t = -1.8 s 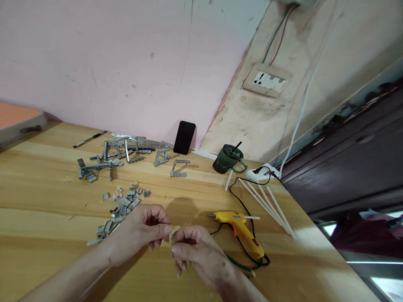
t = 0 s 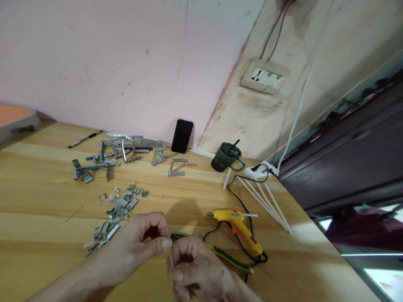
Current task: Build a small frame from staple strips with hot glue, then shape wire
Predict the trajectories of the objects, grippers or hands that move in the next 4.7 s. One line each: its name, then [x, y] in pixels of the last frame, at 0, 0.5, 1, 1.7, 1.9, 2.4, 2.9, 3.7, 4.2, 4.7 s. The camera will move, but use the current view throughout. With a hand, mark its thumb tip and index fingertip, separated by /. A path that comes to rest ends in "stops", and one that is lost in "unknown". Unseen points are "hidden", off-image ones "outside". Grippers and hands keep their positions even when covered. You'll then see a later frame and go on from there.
thin metal wire: [171, 260] [171, 236] [174, 250] [173, 242] [173, 240] [173, 257] [172, 255] [169, 252] [166, 244] [171, 228]
left hand: [172, 240]/[161, 246] [169, 221]/[164, 227] [173, 238]/[164, 241] [164, 232]/[160, 237] [175, 226]/[170, 231] [176, 238]/[168, 241] [166, 230]/[162, 236] [175, 233]/[166, 238] [177, 226]/[166, 239] [173, 224]/[167, 234]
right hand: [175, 275]/[175, 270] [167, 244]/[176, 255] [182, 257]/[178, 273] [165, 254]/[169, 260] [168, 246]/[175, 261] [179, 267]/[178, 279] [165, 257]/[168, 259] [174, 263]/[167, 280] [159, 251]/[161, 267] [178, 241]/[173, 250]

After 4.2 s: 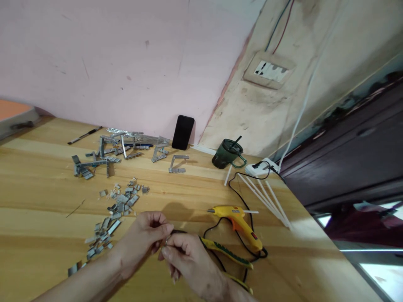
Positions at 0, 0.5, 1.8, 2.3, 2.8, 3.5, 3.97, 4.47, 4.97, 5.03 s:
thin metal wire: [167, 240] [172, 224] [171, 224] [175, 246] [179, 271] [180, 241] [179, 241] stops
left hand: [179, 222]/[167, 235] [174, 220]/[168, 230] [178, 227]/[170, 234] [179, 238]/[170, 246] [183, 280]/[172, 278] [176, 247]/[175, 260] [179, 252]/[176, 263] [177, 255]/[178, 262] [182, 243]/[182, 240] [180, 238]/[181, 236]
right hand: [160, 247]/[162, 262] [179, 237]/[174, 246] [184, 241]/[182, 251] [185, 255]/[184, 267] [182, 274]/[185, 283] [184, 250]/[186, 253] [183, 255]/[182, 247] [179, 255]/[182, 266] [183, 240]/[173, 269] [184, 240]/[172, 271]

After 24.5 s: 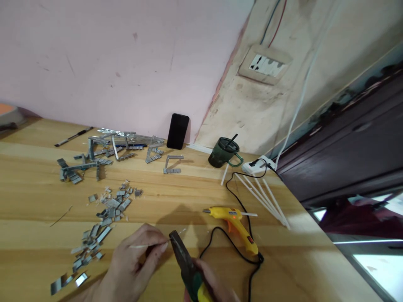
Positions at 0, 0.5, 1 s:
thin metal wire: [157, 242] [154, 222] [163, 237]
yellow and green pliers: hidden [187, 283] [200, 271]
left hand: [161, 244]/[170, 245] [158, 218]/[157, 225] [170, 232]/[164, 241]

